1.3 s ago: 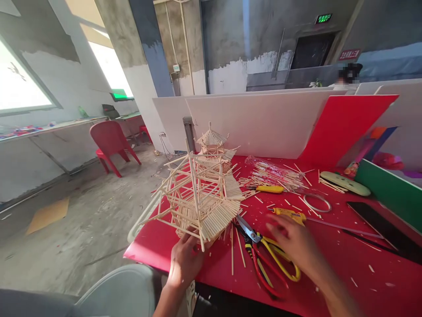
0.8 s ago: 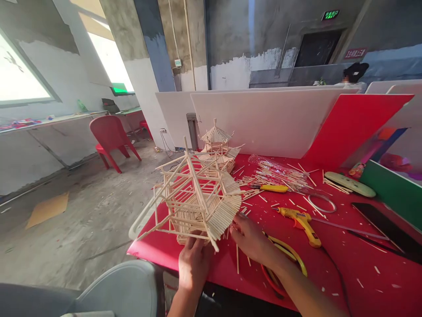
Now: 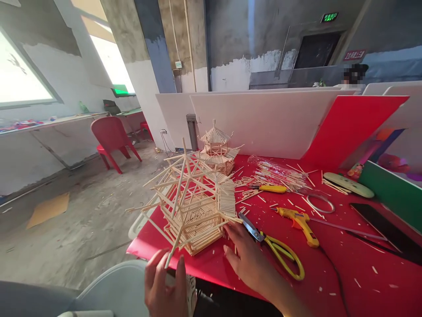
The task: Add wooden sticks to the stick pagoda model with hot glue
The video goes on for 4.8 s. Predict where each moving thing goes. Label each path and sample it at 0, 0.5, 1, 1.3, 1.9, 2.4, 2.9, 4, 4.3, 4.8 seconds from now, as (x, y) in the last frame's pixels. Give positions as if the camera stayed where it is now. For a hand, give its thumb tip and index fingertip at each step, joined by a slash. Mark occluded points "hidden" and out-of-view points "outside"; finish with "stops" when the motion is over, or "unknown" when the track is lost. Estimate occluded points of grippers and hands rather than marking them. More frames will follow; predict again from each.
left hand: (181, 261)/(177, 254) (194, 251)/(193, 243) (203, 250)/(199, 236) (195, 262)/(198, 256) (232, 258)/(233, 247) (236, 260)/(233, 239) (231, 257)/(227, 239) (221, 250)/(223, 237) (218, 251)/(220, 238) (218, 247)/(220, 237)
right hand: (229, 247)/(223, 225) (221, 249)/(218, 223) (224, 235)/(220, 211) (226, 239)/(218, 224) (236, 244)/(239, 253) (236, 236)/(240, 249) (232, 247)/(232, 254) (232, 239)/(227, 240) (226, 244)/(222, 245) (229, 245)/(225, 246)

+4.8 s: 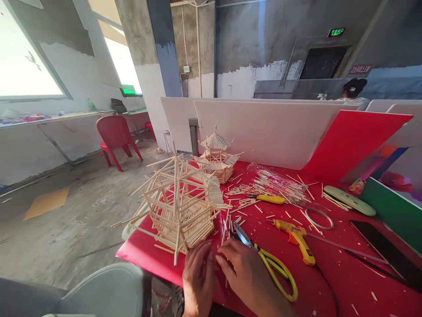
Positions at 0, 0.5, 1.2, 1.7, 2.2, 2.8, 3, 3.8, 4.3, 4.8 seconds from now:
yellow-handled scissors: (265, 256) (265, 256) (265, 256) (265, 256) (265, 256) (265, 256) (265, 256) (262, 257) (263, 259) (255, 256)
left hand: (209, 257)/(213, 247) (208, 257)/(213, 248) (211, 254)/(215, 247) (217, 250)/(220, 252) (222, 249)/(225, 253) (215, 246)/(219, 246) (219, 243)/(223, 244) (229, 252)/(231, 255) (223, 248)/(225, 253) (236, 255)/(241, 257)
right hand: (222, 256)/(217, 257) (220, 258)/(214, 261) (223, 258)/(215, 259) (229, 250)/(221, 250) (245, 210)/(246, 209) (238, 212)/(237, 205) (238, 214)/(237, 207) (253, 249)/(250, 231) (257, 251)/(257, 249) (252, 248)/(253, 249)

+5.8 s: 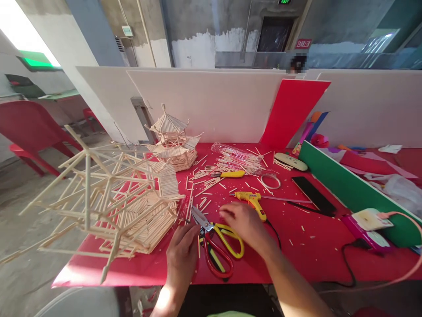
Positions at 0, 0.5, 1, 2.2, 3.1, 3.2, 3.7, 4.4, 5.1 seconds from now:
short wooden stick: hidden hidden (270, 190) (175, 215) (174, 207) stops
left hand: (193, 234)/(201, 227) (198, 228)/(202, 223) (189, 231)/(190, 230) (174, 224)/(176, 228) (176, 210)/(174, 216) (175, 209)/(174, 216) stops
right hand: (227, 210)/(224, 210) (272, 189)/(276, 189) (269, 190)/(268, 191) (183, 224)/(178, 221) (181, 210)/(175, 207) (181, 210)/(175, 207) (182, 211)/(174, 205) (182, 214)/(173, 204) (195, 213)/(187, 205)

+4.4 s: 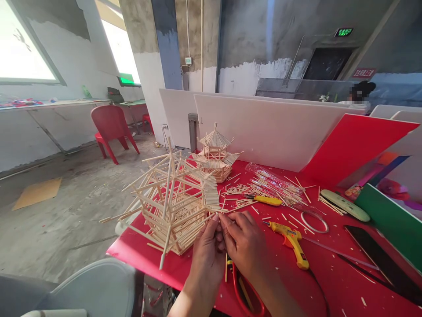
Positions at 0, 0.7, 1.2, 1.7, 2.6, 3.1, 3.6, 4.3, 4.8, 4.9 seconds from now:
yellow hot glue gun: (291, 239) (291, 239) (290, 236) (278, 229) (246, 211) (244, 213) (245, 214) (249, 212) stops
right hand: (225, 224)/(218, 212) (237, 227)/(231, 218) (289, 239)/(297, 245) unknown

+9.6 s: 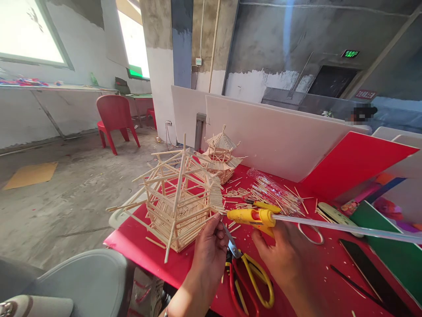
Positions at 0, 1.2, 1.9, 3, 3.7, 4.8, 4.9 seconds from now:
right hand: (260, 225)/(266, 223) (258, 224)/(266, 222) (257, 222)/(264, 219) (256, 220)/(263, 217) (255, 220)/(265, 218) (249, 222)/(265, 218) (249, 224)/(263, 217)

